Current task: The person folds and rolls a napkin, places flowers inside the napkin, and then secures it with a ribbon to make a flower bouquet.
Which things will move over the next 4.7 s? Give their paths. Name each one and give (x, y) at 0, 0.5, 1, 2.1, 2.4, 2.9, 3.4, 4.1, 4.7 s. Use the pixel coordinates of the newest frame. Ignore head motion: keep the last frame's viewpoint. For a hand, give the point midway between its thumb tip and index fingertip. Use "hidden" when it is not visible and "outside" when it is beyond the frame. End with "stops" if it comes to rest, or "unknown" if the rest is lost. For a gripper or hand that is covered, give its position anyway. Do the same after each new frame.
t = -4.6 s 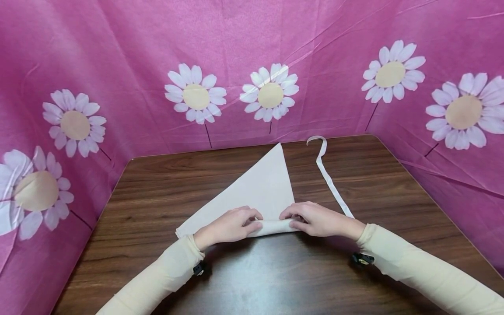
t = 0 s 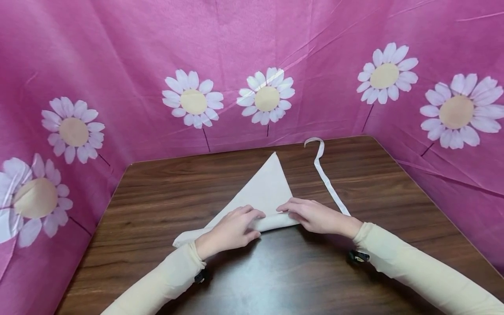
white cloth napkin: (260, 200) (260, 202) (261, 201) (262, 202) (263, 204) (264, 206) stops
right hand: (290, 215) (291, 213) (294, 223) (295, 208) (296, 210) (291, 226) (289, 218) (288, 211) (290, 218)

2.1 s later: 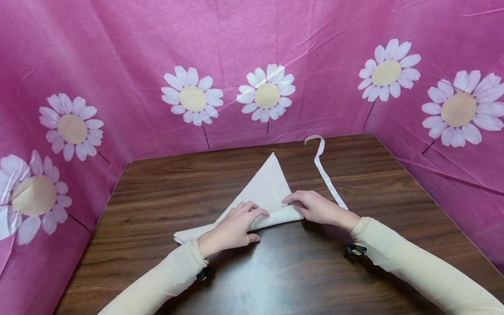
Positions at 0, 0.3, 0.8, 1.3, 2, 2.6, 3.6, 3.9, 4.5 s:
white cloth napkin: (261, 200) (263, 202) (264, 204) (263, 207) (267, 208) (267, 206) (266, 210) (263, 209) (261, 208)
left hand: (269, 230) (266, 227) (264, 227) (260, 221) (264, 226) (263, 225) (262, 223) (256, 223) (257, 214)
right hand: (295, 206) (296, 208) (291, 224) (289, 216) (288, 209) (290, 216) (290, 217) (290, 213) (290, 205)

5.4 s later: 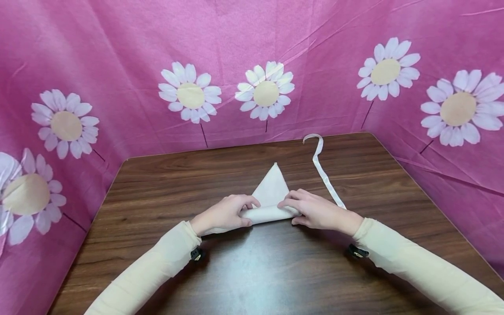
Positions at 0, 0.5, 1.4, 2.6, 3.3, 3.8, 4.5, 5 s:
white cloth napkin: (264, 208) (262, 209) (262, 214) (260, 213) (257, 214) (258, 214) (253, 214) (253, 213)
right hand: (291, 217) (290, 212) (289, 207) (290, 212) (289, 206) (291, 214) (290, 207) (290, 206)

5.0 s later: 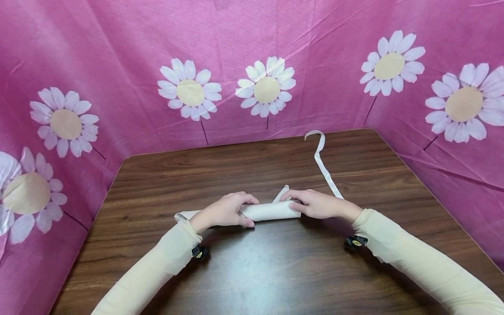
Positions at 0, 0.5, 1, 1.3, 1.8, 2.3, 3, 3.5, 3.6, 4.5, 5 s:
left hand: (261, 218) (261, 213) (260, 211) (258, 208) (257, 209) (256, 210) (261, 217) (261, 212) stops

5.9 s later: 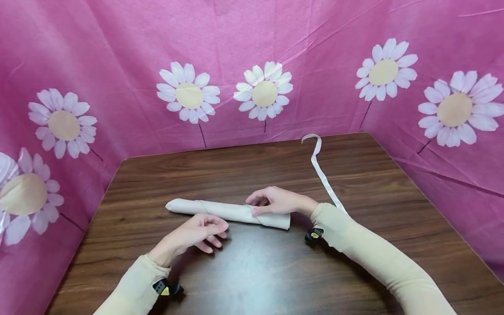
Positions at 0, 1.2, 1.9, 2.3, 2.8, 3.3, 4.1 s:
white cloth napkin: (232, 213) (255, 207) (264, 201) stops
left hand: (231, 230) (248, 207) (262, 198) stops
right hand: (254, 210) (265, 209) (273, 198) (271, 201) (271, 202) (299, 171) (324, 164)

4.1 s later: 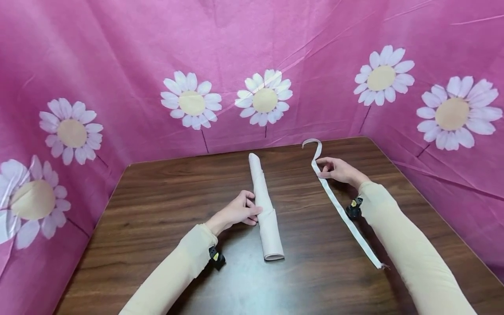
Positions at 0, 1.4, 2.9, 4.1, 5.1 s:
white ribbon: (328, 190) (327, 189) (315, 184) (273, 146) (265, 158)
left hand: (263, 205) (263, 205) (258, 205) (257, 150) (261, 161)
right hand: (324, 168) (324, 173) (309, 153) (277, 140) (275, 155)

